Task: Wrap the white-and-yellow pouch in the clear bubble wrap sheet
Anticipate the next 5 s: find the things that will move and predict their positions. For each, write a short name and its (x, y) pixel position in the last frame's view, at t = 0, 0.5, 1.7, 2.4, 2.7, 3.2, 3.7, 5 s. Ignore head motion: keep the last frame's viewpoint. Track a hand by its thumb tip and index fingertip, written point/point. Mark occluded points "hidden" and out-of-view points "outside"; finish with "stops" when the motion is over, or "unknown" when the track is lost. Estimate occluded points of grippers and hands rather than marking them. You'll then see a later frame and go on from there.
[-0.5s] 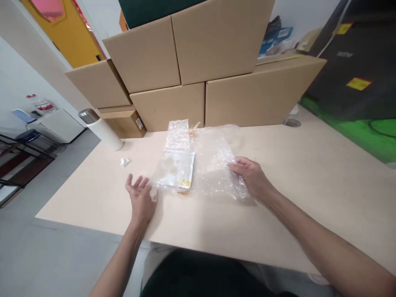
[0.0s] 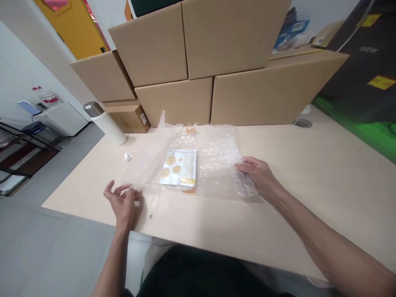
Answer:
white-and-yellow pouch: (179, 168) (182, 168) (147, 175) (181, 167) (182, 170) (205, 167) (217, 157) (207, 169)
clear bubble wrap sheet: (195, 161) (195, 163) (190, 162) (200, 156) (203, 158) (213, 155) (220, 154) (209, 173)
left hand: (134, 187)/(115, 181) (169, 175)/(165, 182) (134, 179)/(131, 177) (193, 175)/(191, 170) (180, 173)/(177, 164) (207, 164)/(202, 146) (239, 185)/(240, 170) (198, 164)/(189, 150)
right hand: (233, 164)/(240, 166) (233, 166)/(240, 166) (150, 180)/(152, 177) (190, 162)/(189, 165) (184, 164)/(189, 171) (205, 157)/(200, 163) (225, 146)/(230, 149) (214, 152)/(214, 143)

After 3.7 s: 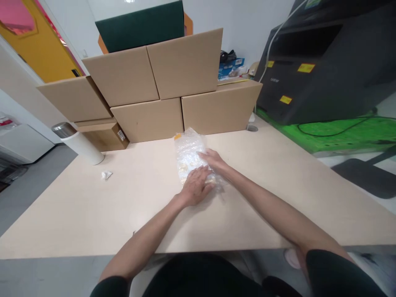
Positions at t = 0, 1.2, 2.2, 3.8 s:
white-and-yellow pouch: (193, 164) (186, 176) (184, 179) (188, 179)
clear bubble wrap sheet: (195, 161) (188, 180) stops
left hand: (213, 185)/(213, 173) (177, 173)/(168, 161) (178, 200)/(173, 164) (182, 194)/(177, 167)
right hand: (198, 153)/(203, 156) (190, 160)/(189, 152) (192, 194)/(188, 163) (194, 189)/(190, 164)

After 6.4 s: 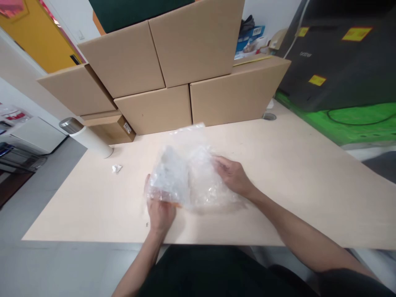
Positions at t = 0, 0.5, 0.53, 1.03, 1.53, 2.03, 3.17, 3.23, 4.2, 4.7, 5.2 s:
white-and-yellow pouch: hidden (183, 177) (183, 177) (183, 177) (183, 177) (184, 175) (148, 179) (147, 180) (167, 173) (176, 171) (190, 167)
clear bubble wrap sheet: (192, 175) (200, 163) (199, 163) (193, 168) (192, 167) (191, 165) (190, 169) (188, 169) (192, 168) (197, 165) (205, 163)
crumpled white paper scrap: (116, 168) (116, 168) (116, 168) (116, 172) (121, 151) (130, 151) stops
right hand: (214, 165)/(207, 159) (224, 157)/(225, 158) (225, 156)/(226, 157) (227, 160)/(229, 159) (227, 160)/(229, 161) (228, 160)/(229, 161) (228, 159)/(230, 161) (227, 157)/(228, 155) (169, 164)/(160, 172) (181, 171)/(179, 171) unknown

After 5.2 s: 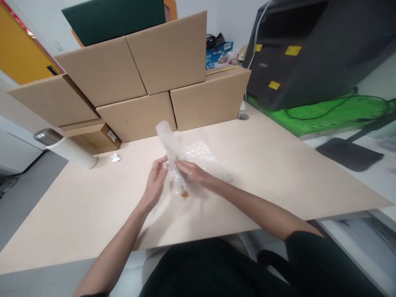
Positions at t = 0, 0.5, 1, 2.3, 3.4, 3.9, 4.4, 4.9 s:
white-and-yellow pouch: (175, 167) (194, 159) (193, 159) (186, 167) (183, 168) stops
clear bubble wrap sheet: (189, 163) (198, 156) (197, 155) (189, 173) (185, 173) stops
left hand: (166, 164)/(167, 159) (206, 173)/(207, 162) (205, 174)/(208, 166) (171, 163)/(172, 156) (179, 184)/(172, 154) (176, 188)/(171, 154) (177, 187)/(170, 154) (168, 167)/(164, 164)

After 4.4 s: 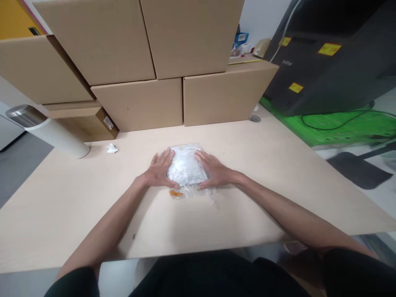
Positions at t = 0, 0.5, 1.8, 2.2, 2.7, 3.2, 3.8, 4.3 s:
white-and-yellow pouch: (186, 166) (187, 168) (199, 170) (173, 174) (168, 180) (179, 179) (165, 185) (146, 189)
clear bubble wrap sheet: (189, 172) (189, 173) (204, 178) (198, 175) (198, 173) (196, 173) (193, 173) (192, 174)
left hand: (180, 189)/(174, 152) (172, 167)/(167, 161) (210, 181)/(192, 149) (172, 178)/(166, 151) (174, 210)/(177, 193) (117, 210)/(107, 203) (144, 194)/(144, 203) (123, 201)/(125, 209)
right hand: (197, 190)/(192, 154) (203, 161)/(202, 160) (208, 167)/(203, 162) (211, 166)/(211, 164) (215, 161)/(221, 163) unknown

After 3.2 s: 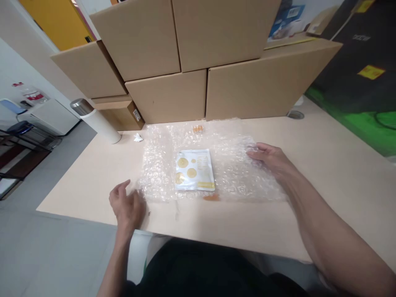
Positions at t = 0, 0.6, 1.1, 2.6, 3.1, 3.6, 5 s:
white-and-yellow pouch: (194, 170) (180, 174) (162, 175) (185, 168) (217, 156) (216, 149) (205, 159)
clear bubble wrap sheet: (212, 166) (209, 166) (207, 167) (205, 159) (218, 149) (219, 146) (207, 165)
left hand: (138, 188)/(130, 181) (160, 179)/(160, 187) (143, 182)/(144, 189) (183, 172)/(171, 159) (225, 168)/(223, 149) (236, 174)/(236, 159) (194, 156)/(189, 143)

